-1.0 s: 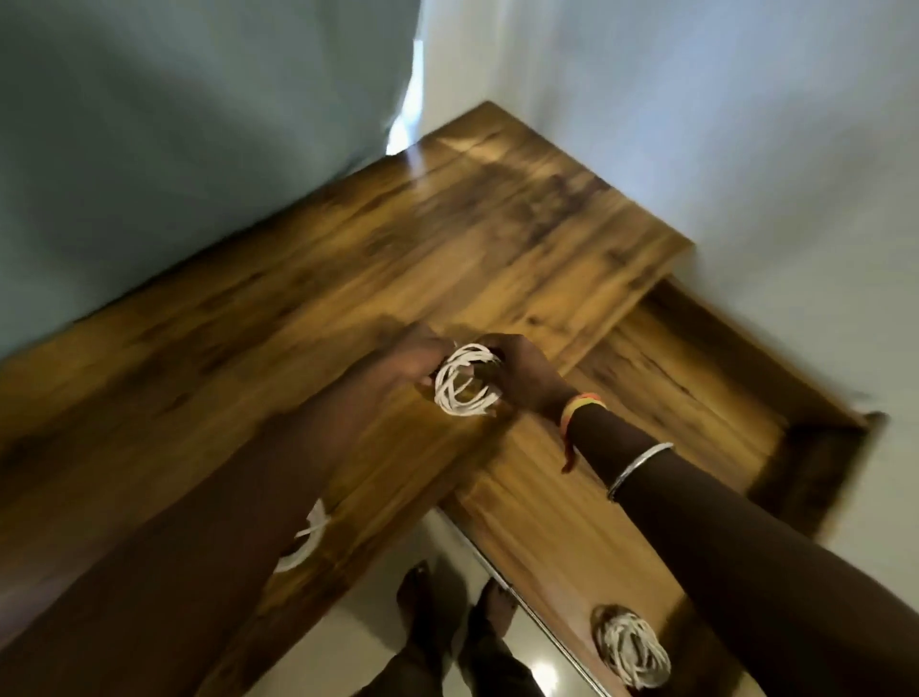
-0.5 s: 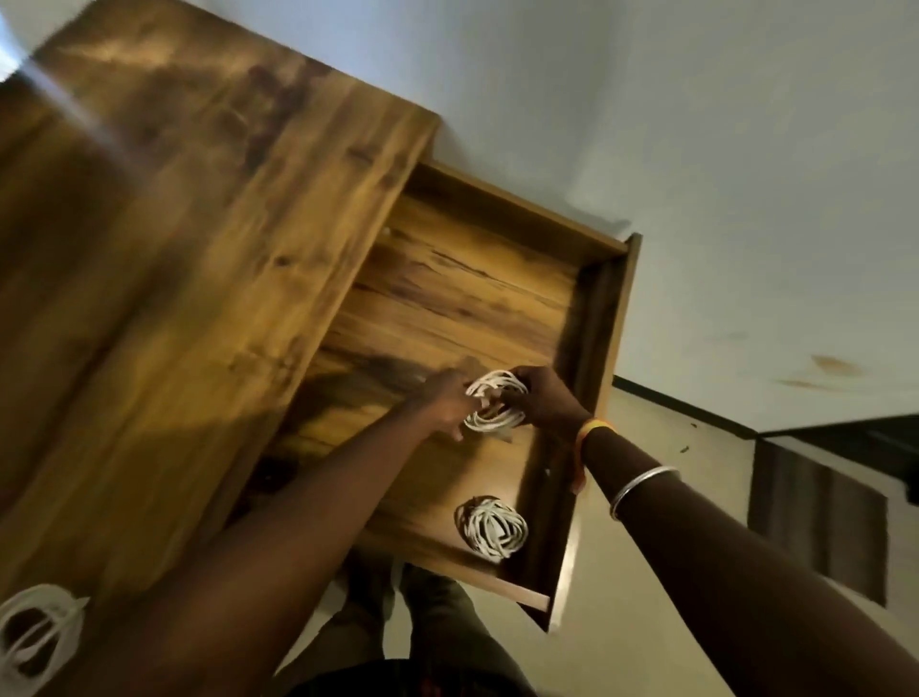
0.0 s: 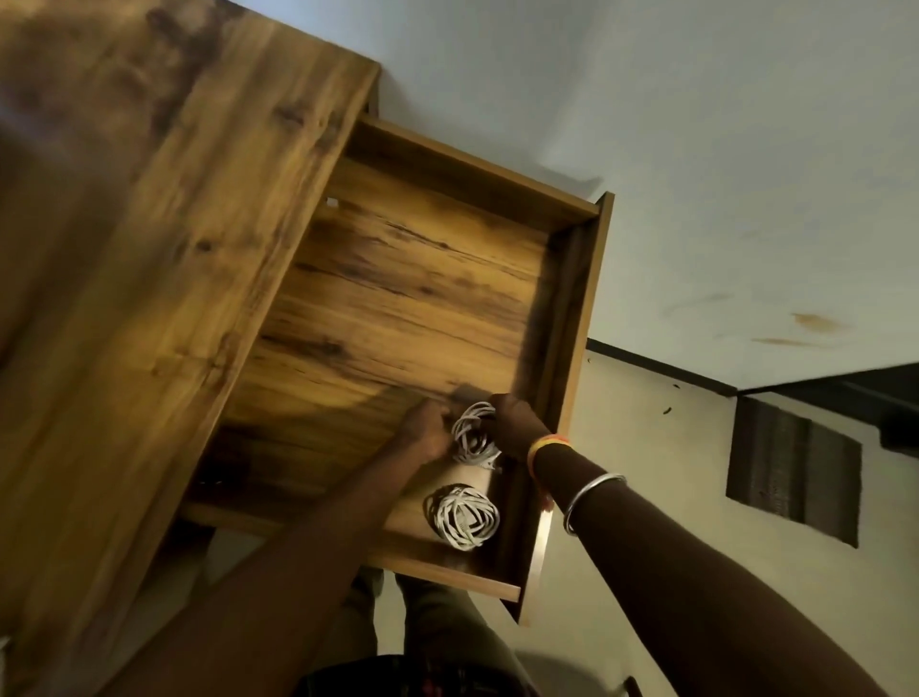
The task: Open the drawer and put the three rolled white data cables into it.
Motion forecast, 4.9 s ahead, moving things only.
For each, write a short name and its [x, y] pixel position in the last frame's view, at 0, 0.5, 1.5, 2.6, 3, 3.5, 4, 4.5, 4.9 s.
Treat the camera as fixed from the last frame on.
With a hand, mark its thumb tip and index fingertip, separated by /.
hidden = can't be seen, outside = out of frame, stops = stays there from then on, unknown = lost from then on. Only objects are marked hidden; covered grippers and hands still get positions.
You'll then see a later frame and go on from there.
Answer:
coiled white data cable: [477, 434] [487, 433] hidden [495, 433] stops
coiled white data cable: outside outside outside [305, 345] [410, 461] [398, 473] stops
left hand: [462, 436]/[461, 428] [453, 431]/[441, 409] outside [304, 324]/[300, 313] [401, 438]/[402, 433] [382, 447]/[386, 440] [416, 423]/[407, 415] [584, 407]/[612, 385] [557, 404]/[564, 398]
right hand: [479, 421]/[489, 413] [484, 422]/[495, 390] outside [325, 321]/[326, 315] [419, 444]/[421, 433] [419, 456]/[419, 448] [436, 423]/[432, 413] [576, 425]/[566, 417] [551, 428]/[547, 418]

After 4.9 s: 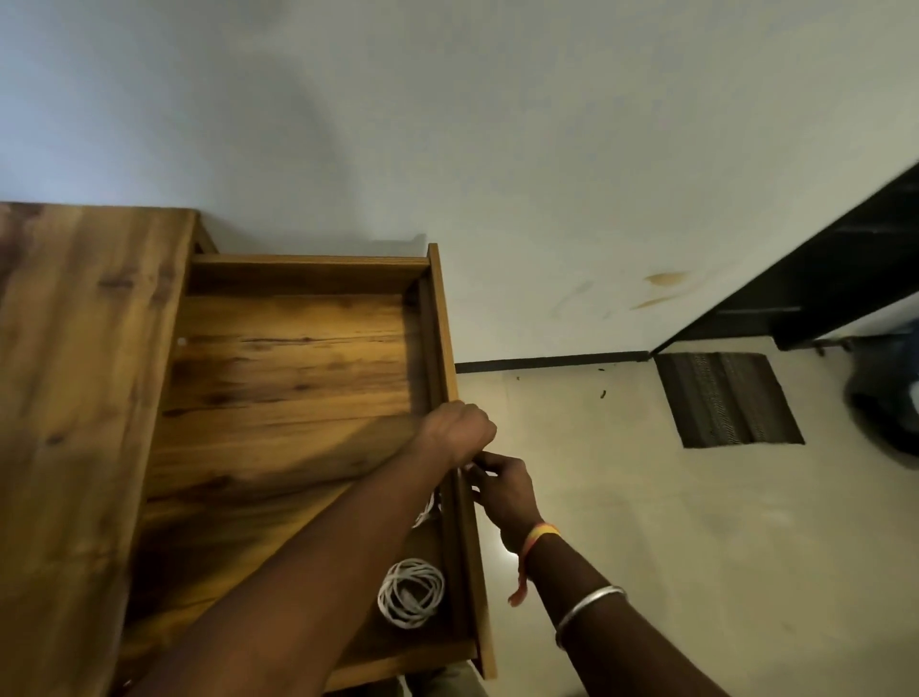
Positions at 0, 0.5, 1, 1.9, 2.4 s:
wooden drawer: [302, 453] [270, 465] [233, 444] [195, 573] [189, 571]
left hand: [462, 443]/[466, 434] [372, 436]/[379, 430] [257, 452]/[272, 436] [173, 472]/[188, 451] [173, 479]/[181, 464]
right hand: [467, 466]/[463, 458] [365, 473]/[360, 466] [257, 495]/[237, 488] [164, 510]/[149, 500] [156, 515]/[132, 507]

